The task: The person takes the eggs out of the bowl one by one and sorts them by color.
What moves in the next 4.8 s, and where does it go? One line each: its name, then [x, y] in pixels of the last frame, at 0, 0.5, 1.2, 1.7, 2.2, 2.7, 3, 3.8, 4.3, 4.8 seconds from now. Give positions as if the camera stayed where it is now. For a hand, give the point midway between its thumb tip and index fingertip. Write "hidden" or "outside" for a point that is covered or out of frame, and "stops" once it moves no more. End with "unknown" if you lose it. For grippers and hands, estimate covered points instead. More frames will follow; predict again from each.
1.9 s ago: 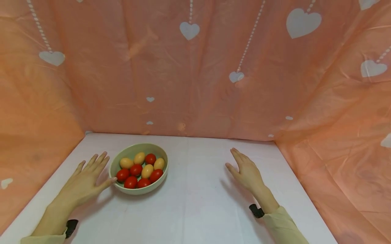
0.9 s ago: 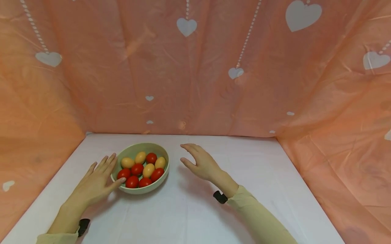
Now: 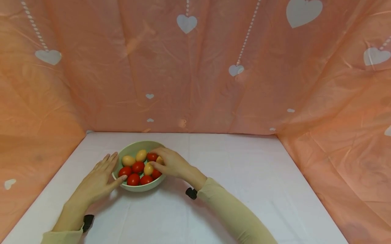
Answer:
yellow egg: [148, 169] [148, 169] [148, 168] [147, 168] [147, 167] [146, 163] [147, 160] [169, 147] [182, 145] [188, 149]
right hand: [148, 159] [146, 164] [142, 169] [142, 169] [142, 168] [142, 163] [142, 159] [165, 148] [179, 145] [185, 149]

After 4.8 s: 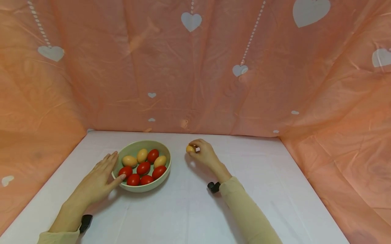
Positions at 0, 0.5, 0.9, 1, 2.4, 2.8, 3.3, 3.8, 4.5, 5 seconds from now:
right hand: [187, 149] [188, 152] [189, 154] [189, 154] [175, 145] [161, 149] [152, 156] [153, 162] stops

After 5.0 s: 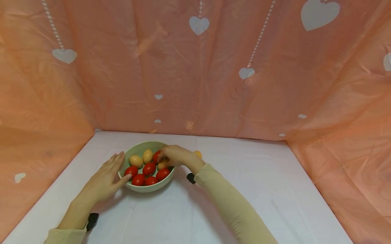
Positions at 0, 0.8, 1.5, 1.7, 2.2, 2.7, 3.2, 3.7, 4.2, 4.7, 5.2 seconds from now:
yellow egg: [163, 164] [159, 161] [171, 152] [178, 151] [196, 144] [208, 146] [208, 156] stops
right hand: [157, 165] [155, 162] [168, 152] [175, 150] [194, 142] [206, 143] [206, 151] [205, 153] [205, 153] [204, 152] [205, 149]

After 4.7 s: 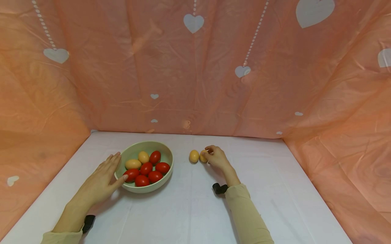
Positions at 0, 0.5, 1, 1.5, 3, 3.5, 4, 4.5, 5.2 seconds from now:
yellow egg: [144, 157] [144, 157] [144, 157] [144, 157] [142, 158] [142, 159] [142, 158] [143, 154] [157, 149]
right hand: [201, 151] [202, 149] [195, 142] [176, 143] [139, 156] [138, 160] [138, 158] [139, 154] [152, 149]

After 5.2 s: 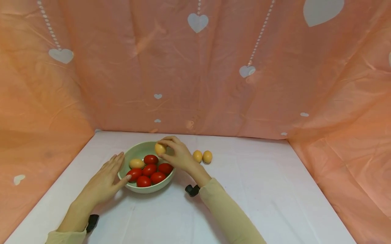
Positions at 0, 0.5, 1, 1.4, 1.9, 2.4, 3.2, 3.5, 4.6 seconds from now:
yellow egg: [160, 149] [179, 147] [196, 146] [211, 144] [218, 149] [218, 157] stops
right hand: [155, 149] [174, 148] [192, 146] [207, 143] [215, 148] [214, 155] [213, 155] [214, 154] [186, 149]

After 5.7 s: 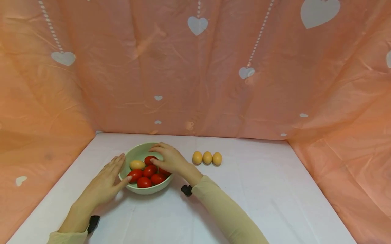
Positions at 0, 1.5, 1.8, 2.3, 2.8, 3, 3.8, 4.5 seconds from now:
yellow egg: [137, 165] [135, 166] [136, 165] [139, 163] [145, 158] [148, 156] [178, 151] [207, 151]
right hand: [147, 156] [132, 165] [133, 165] [135, 162] [141, 158] [145, 157] [173, 151] [204, 150]

